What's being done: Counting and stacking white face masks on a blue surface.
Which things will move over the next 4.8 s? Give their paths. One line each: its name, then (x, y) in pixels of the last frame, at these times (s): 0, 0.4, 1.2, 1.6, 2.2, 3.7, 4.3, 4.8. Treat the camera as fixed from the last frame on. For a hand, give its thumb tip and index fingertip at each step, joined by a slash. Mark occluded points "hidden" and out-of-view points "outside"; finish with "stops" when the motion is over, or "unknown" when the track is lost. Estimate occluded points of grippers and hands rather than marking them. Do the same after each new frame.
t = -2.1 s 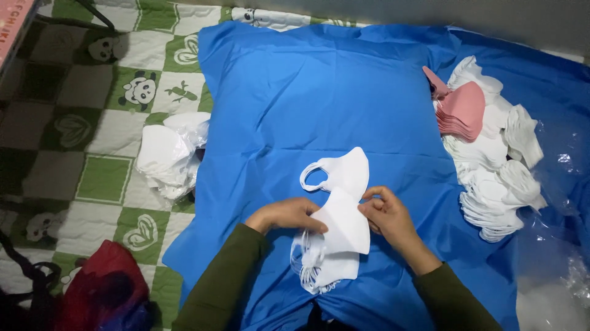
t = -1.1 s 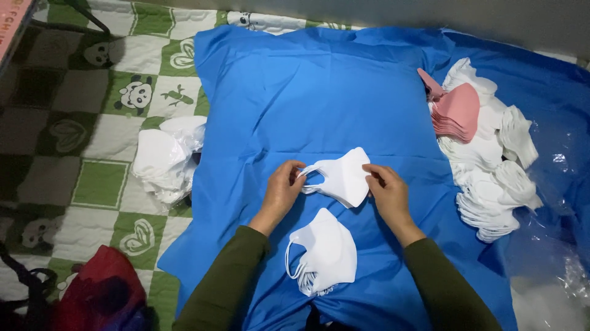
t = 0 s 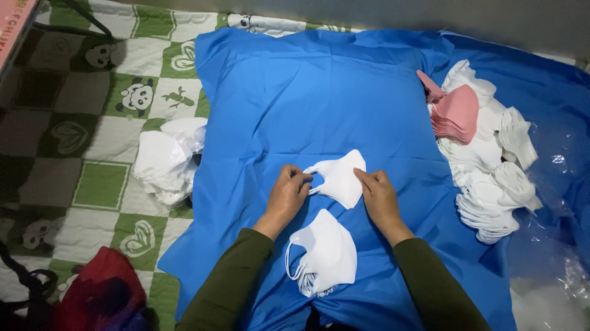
white face mask: (329, 246) (329, 246) (326, 224) (351, 180) (345, 177) stops
left hand: (306, 185)/(309, 180) (311, 186)/(310, 177) (314, 211)/(312, 208) (306, 183)/(304, 170) (306, 182)/(308, 170) (329, 227)/(330, 216) (320, 234)/(328, 221) (323, 231)/(329, 220)
right hand: (365, 182)/(355, 171) (365, 180)/(358, 168) (334, 232)/(338, 232) (366, 188)/(380, 162) (362, 186)/(357, 173) (361, 189)/(354, 175) (345, 206)/(338, 199) (347, 228)/(336, 215)

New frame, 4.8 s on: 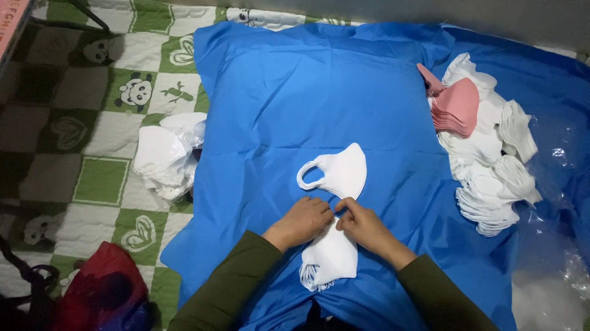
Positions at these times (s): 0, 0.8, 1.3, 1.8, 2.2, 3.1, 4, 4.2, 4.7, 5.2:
white face mask: (333, 250) (346, 182) (345, 173) stops
white face mask: hidden (333, 250) (333, 250) (333, 250) (333, 250) (333, 250) (333, 250) (333, 250) (332, 250) (337, 236)
left hand: (324, 227)/(329, 216) (311, 193)/(312, 184) (305, 178)/(303, 166) (305, 181)/(307, 166) (302, 181)/(312, 169) (321, 231)/(329, 217) (322, 227)/(327, 221) (323, 226)/(327, 221) (323, 230)/(322, 226) (320, 209)/(319, 205)
right hand: (347, 223)/(337, 211) (365, 188)/(365, 171) (366, 176)/(363, 164) (363, 174)/(359, 166) (360, 176)/(357, 167) (350, 213)/(341, 204) (343, 225)/(336, 217) (342, 229)/(335, 219) (341, 232)/(337, 226) (348, 213)/(336, 212)

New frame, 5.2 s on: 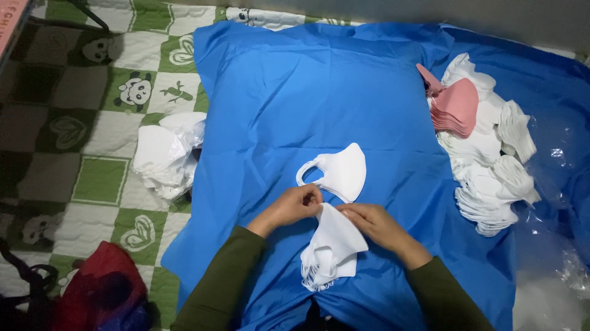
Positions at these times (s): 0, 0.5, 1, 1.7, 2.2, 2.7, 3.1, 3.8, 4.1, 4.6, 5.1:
white face mask: (337, 234) (339, 193) (344, 170) (342, 170) (343, 172) (344, 169) (344, 169) (344, 169) hidden hidden hidden
white face mask: hidden (333, 250) (333, 250) (333, 250) (333, 250) (333, 250) (333, 250) (329, 219) (344, 184) (343, 171) (343, 171)
left hand: (320, 208)/(319, 204) (323, 198)/(320, 180) (308, 177)/(305, 163) (307, 178)/(312, 174) (313, 179)/(313, 166) (322, 237)/(328, 221) (326, 228)/(325, 220) (320, 202)/(318, 189) (315, 192)/(316, 172) (305, 175)/(316, 170) (310, 179)/(314, 168)
right hand: (348, 211)/(336, 211) (359, 206)/(353, 196) (364, 187)/(367, 162) (359, 188)/(360, 168) (357, 190)/(361, 170) (369, 183)/(370, 168) (359, 190)/(354, 178) (346, 212)/(337, 196) (369, 189)/(370, 163) (368, 177)/(361, 165) (367, 178)/(358, 165)

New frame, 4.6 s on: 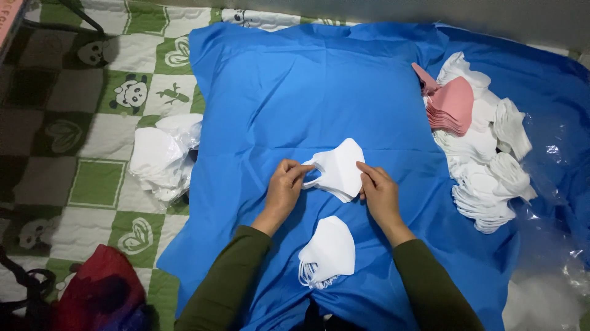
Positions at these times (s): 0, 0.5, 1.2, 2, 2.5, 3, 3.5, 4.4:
white face mask: (331, 247) (331, 247) (331, 247) (331, 247) (336, 217) (343, 173) (339, 168) (341, 168)
left hand: (302, 174)/(313, 169) (307, 178)/(311, 167) (332, 235)/(335, 217) (329, 229)/(330, 220) (322, 223)/(318, 204) (304, 174)/(305, 166) (305, 173)/(309, 169) (311, 175)/(310, 170)
right hand: (365, 175)/(358, 163) (364, 176)/(355, 164) (367, 178)/(361, 166) (344, 225)/(334, 219) (349, 217)/(340, 204) (361, 184)/(360, 160) (359, 177)/(357, 161) (390, 179)/(394, 162)

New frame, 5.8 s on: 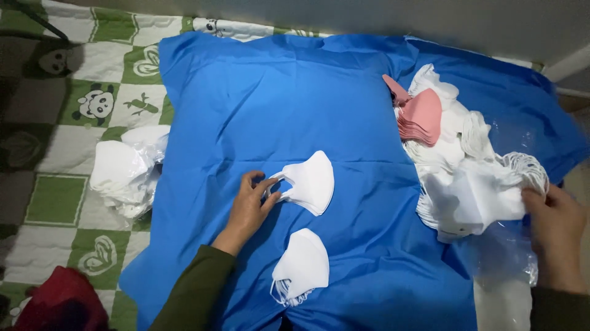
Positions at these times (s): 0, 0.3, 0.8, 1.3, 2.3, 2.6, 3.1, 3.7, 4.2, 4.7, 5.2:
bunch of white face masks: (484, 193) (352, 255) (330, 290) stops
white face mask: hidden hidden (339, 284) (335, 283) (306, 192) (316, 184) stops
white face mask: hidden hidden hidden hidden (333, 284) (333, 284) (333, 284) (333, 284) (333, 284) (333, 284) (319, 252)
left hand: (279, 196)/(276, 182) (282, 198)/(279, 182) (281, 201)/(279, 186) (277, 197)/(276, 182) (288, 203)/(287, 186) (278, 187)/(279, 172) (280, 184)/(284, 181) (282, 188)/(285, 181) (308, 231)/(308, 224) (306, 236)/(308, 230) (307, 228)/(319, 236)
right hand: (528, 198)/(535, 185) (349, 296)/(353, 264) (355, 263)/(350, 240) (348, 283)/(338, 275) (327, 196)/(324, 195) (339, 188)/(345, 171) (335, 188)/(327, 175) (335, 192)/(328, 180) (341, 208)/(333, 198) (347, 263)/(335, 265) (347, 245)/(342, 246)

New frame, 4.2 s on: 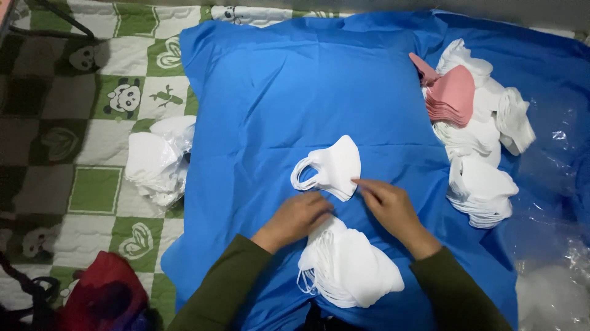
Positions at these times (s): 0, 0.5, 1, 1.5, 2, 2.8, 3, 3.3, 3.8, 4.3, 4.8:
white face mask: (360, 267) (360, 267) (342, 235) (345, 242) (346, 246) (340, 159) (338, 162) stops
left hand: (331, 214)/(330, 208) (329, 219)/(330, 213) (330, 211)/(341, 220) (333, 232)/(340, 228) (332, 233)/(335, 233) (292, 168)/(287, 153) (298, 171)/(301, 157) (302, 174)/(312, 166) (305, 177)/(309, 162) (308, 185)/(303, 174) (326, 200)/(322, 193)
right hand: (364, 191)/(355, 181) (371, 246)/(359, 248) (370, 228)/(365, 229) (372, 231)/(368, 232) (371, 235)/(369, 236) (363, 167)/(369, 145) (362, 169)/(361, 149) (361, 170)/(357, 153) (361, 171)/(359, 154) (355, 173)/(366, 152) (361, 185)/(359, 176)

